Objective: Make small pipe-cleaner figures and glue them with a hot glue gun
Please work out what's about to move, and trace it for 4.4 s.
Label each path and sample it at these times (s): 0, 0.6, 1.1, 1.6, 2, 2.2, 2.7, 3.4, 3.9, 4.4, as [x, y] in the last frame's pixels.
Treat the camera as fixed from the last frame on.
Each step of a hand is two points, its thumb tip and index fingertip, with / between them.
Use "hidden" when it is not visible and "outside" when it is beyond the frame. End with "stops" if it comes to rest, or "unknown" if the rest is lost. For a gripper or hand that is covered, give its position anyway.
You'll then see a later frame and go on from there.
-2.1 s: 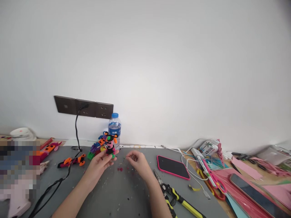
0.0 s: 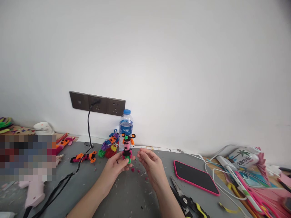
pink, black and orange pipe-cleaner figure: [127, 147] [128, 147] [130, 150] [132, 151] [134, 152] [134, 152] [136, 152] [137, 154] [132, 151] [132, 153]
left hand: [130, 157]/[132, 152] [130, 157]/[132, 152] [131, 159]/[133, 154] [133, 161]/[134, 155] [135, 163]/[136, 157] [136, 164]/[137, 156] [137, 165]/[139, 157] [137, 167]/[140, 158] [134, 163]/[136, 155] [136, 164]/[137, 155]

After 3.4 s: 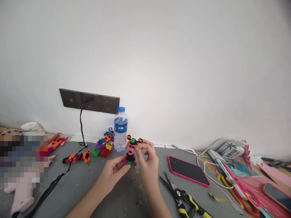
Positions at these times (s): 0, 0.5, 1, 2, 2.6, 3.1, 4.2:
pink, black and orange pipe-cleaner figure: [131, 151] [127, 149] [126, 151] [126, 153] [126, 154] [126, 154] [125, 151]
left hand: [132, 164]/[135, 155] [129, 160]/[131, 152] [131, 161]/[132, 153] [129, 162]/[132, 154] [128, 163]/[130, 163] [127, 163]/[129, 163] [127, 164]/[129, 159]
right hand: [138, 147]/[137, 150] [138, 147]/[137, 148] [132, 149]/[132, 151] [131, 150]/[130, 153] [131, 150]/[130, 155] [130, 150]/[130, 156] [134, 151]/[132, 152]

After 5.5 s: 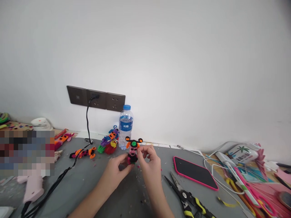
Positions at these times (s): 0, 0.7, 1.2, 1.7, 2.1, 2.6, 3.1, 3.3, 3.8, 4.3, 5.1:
pink, black and orange pipe-cleaner figure: [133, 152] [133, 151] [133, 151] [131, 151] [132, 151] [132, 150] [124, 143] [126, 142] [125, 142] [127, 142] [128, 143]
left hand: [133, 165]/[136, 157] [133, 164]/[136, 158] [133, 163]/[135, 163] [133, 163]/[136, 161] [133, 163]/[137, 158] [134, 162]/[136, 161] [131, 154]/[132, 150] [129, 152]/[129, 150] [126, 151]/[126, 147] [130, 152]/[128, 152] [130, 153]/[129, 152]
right hand: [140, 150]/[138, 153] [140, 150]/[138, 154] [140, 150]/[138, 154] [140, 150]/[137, 154] [140, 151]/[137, 154] [141, 150]/[139, 153] [148, 146]/[146, 145] [151, 144]/[148, 145] [148, 166]/[147, 167] [137, 166]/[133, 164] [135, 166]/[132, 168]

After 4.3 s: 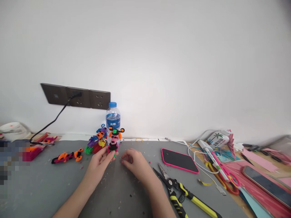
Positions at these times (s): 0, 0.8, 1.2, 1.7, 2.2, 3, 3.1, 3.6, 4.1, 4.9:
pink, black and orange pipe-cleaner figure: [114, 140] [116, 141] [111, 144] [111, 150] [108, 154] [103, 151] [103, 150] [101, 150] [101, 151] [91, 149]
tiny magenta pipe-cleaner piece: [121, 163] [119, 164] [118, 165] [119, 158] [119, 157] [116, 155] [116, 155] [117, 154] [117, 154] hidden
left hand: [117, 150]/[116, 150] [117, 151]/[117, 150] [115, 151]/[114, 155] [120, 155]/[116, 156] [119, 157]/[117, 158] [115, 153]/[110, 160] [115, 153]/[110, 160] [116, 152]/[111, 157] [116, 152]/[113, 155] [111, 149]/[98, 158]
right hand: [126, 162]/[122, 161] [124, 163]/[121, 165] [121, 164]/[119, 166] [123, 157]/[121, 159] [121, 158]/[121, 157] [120, 156]/[119, 158] [120, 157]/[119, 159] [121, 154]/[118, 155] [120, 154]/[118, 158] [133, 144]/[135, 148]

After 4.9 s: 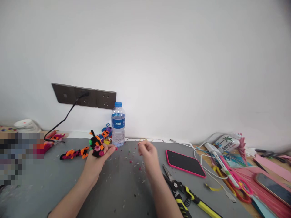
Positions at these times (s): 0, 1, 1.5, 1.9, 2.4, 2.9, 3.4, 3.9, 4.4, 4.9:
pink, black and orange pipe-cleaner figure: [97, 147] [108, 149] [109, 149] [113, 152] [122, 146] [131, 139] [128, 140] [126, 141] [125, 142] [122, 144]
left hand: [116, 148]/[104, 156] [123, 153]/[118, 159] [123, 153]/[115, 159] [124, 157]/[120, 156] [124, 156]/[124, 151] [117, 147]/[117, 148] [118, 147]/[116, 148] [115, 145]/[115, 146] [116, 145]/[114, 150] [117, 145]/[116, 149]
right hand: [138, 144]/[140, 148] [124, 151]/[125, 156] [121, 153]/[120, 151] [110, 165]/[115, 149] [117, 154]/[117, 147] [129, 144]/[128, 143] [127, 146]/[126, 145] [125, 148]/[124, 146] [124, 149]/[122, 146] [124, 150]/[121, 148]

